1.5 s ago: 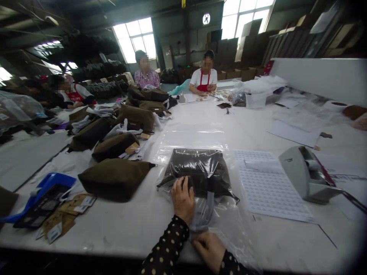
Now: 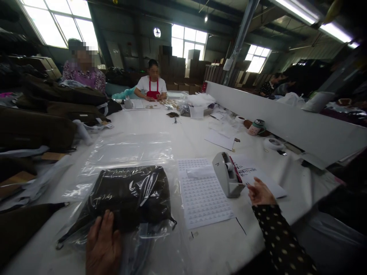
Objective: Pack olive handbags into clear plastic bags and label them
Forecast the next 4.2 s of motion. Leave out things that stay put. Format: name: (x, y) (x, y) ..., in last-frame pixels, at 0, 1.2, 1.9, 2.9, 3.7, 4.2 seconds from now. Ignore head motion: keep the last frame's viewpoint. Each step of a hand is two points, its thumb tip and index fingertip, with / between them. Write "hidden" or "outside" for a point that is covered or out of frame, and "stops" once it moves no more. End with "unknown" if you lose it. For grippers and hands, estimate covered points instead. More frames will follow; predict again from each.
olive handbag with wrapped handles: (126, 200) (138, 200) (137, 195) (125, 203) (126, 209) (132, 213)
clear plastic bag: (129, 218) (121, 232) (119, 230) (79, 270) (133, 245) (121, 247)
left hand: (119, 230)/(112, 213) (116, 233)/(92, 225) (110, 237)/(94, 224) (87, 270)/(94, 257) outside outside
right hand: (246, 180)/(247, 178) (123, 191)/(132, 176) (109, 215)/(115, 203) (99, 251)/(115, 223) (185, 240)/(172, 255) (156, 263)/(157, 266)

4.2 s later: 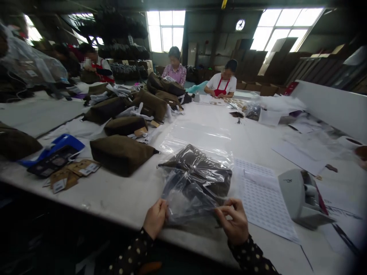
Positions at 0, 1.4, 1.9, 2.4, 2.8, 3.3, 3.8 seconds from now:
olive handbag with wrapped handles: (200, 174) (191, 174) (190, 172) (190, 171) (192, 172) (194, 172) (196, 175)
clear plastic bag: (197, 187) (183, 178) (183, 176) (184, 176) (187, 176) (191, 177) (190, 179)
left hand: (166, 202)/(168, 211) (178, 191)/(181, 187) (187, 188)/(189, 185) (187, 184)/(188, 182) (184, 181)/(186, 175) (187, 187)/(194, 179) (186, 186)/(193, 179)
right hand: (221, 210)/(220, 212) (194, 175)/(196, 169) (192, 180)/(194, 173) (198, 192)/(190, 182) (194, 198)/(190, 178) (197, 191)/(196, 182) (206, 164)/(199, 168)

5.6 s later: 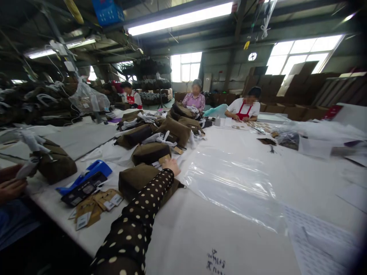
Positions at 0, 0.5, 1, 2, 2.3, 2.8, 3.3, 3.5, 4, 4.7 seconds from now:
olive handbag with wrapped handles: (146, 187) (146, 188) outside (249, 238) (244, 264) (241, 258) (236, 256) (244, 256) (239, 254) (236, 253)
left hand: (181, 166)/(178, 162) (171, 167)/(169, 164) (213, 245)/(214, 234) (231, 244)/(232, 212) outside outside/(255, 243) (250, 265)/(249, 236) (241, 254)/(246, 238) (247, 258)/(247, 231) (244, 257)/(248, 246)

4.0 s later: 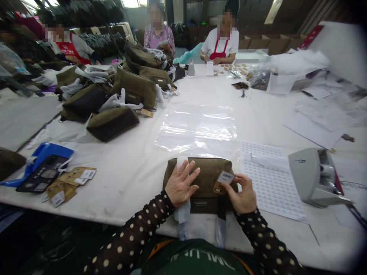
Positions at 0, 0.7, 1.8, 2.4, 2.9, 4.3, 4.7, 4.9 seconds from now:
olive handbag with wrapped handles: (201, 184) (200, 184) (190, 184) (198, 183) stops
left hand: (196, 188)/(198, 171) (192, 189)/(196, 181) (202, 185)/(201, 190) (113, 205)/(113, 200) (182, 142)/(179, 141) (167, 142)/(159, 145) (169, 140)/(159, 144) (171, 145)/(162, 150)
right hand: (226, 187)/(236, 177) (217, 187)/(221, 170) (216, 184)/(221, 167) (237, 179)/(243, 162) (214, 150)/(213, 151) (238, 141)/(237, 145) (217, 150)/(215, 151) (218, 151)/(216, 153)

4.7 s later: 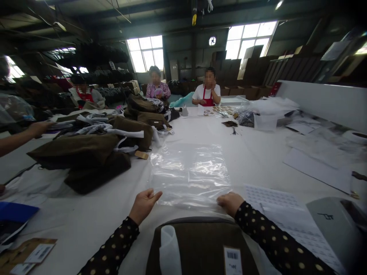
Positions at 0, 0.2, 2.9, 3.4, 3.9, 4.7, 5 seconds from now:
olive handbag with wrapped handles: (200, 248) (200, 248) hidden outside outside (202, 213) (199, 240)
clear plastic bag: (189, 176) (191, 175) hidden outside outside (202, 222) (197, 265)

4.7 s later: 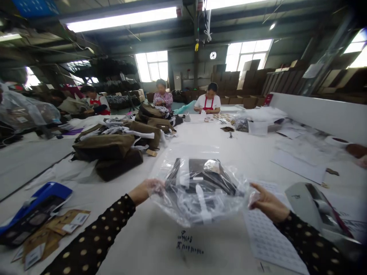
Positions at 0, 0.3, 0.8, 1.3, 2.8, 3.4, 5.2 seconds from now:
olive handbag with wrapped handles: (201, 183) (199, 207) (196, 197) (196, 197) (196, 197) (198, 204) (183, 196)
clear plastic bag: (201, 191) (198, 227) (198, 226) (198, 226) (198, 226) (204, 224) (196, 178)
white strip of labels: (268, 199) (268, 199) (268, 199) (259, 199) (269, 196) hidden hidden
small white sticker label: hidden hidden hidden hidden (263, 191) (178, 181) hidden
left hand: (163, 189)/(163, 188) (165, 235)/(166, 238) (257, 215)/(259, 215) (248, 199)/(245, 193) (260, 197)/(256, 186) (185, 196)/(184, 185) (95, 272)/(129, 204)
right hand: (251, 201)/(247, 186) (245, 258)/(238, 242) (306, 266)/(302, 261) (304, 245)/(300, 242) (267, 195)/(267, 197) (174, 179)/(177, 179) unknown

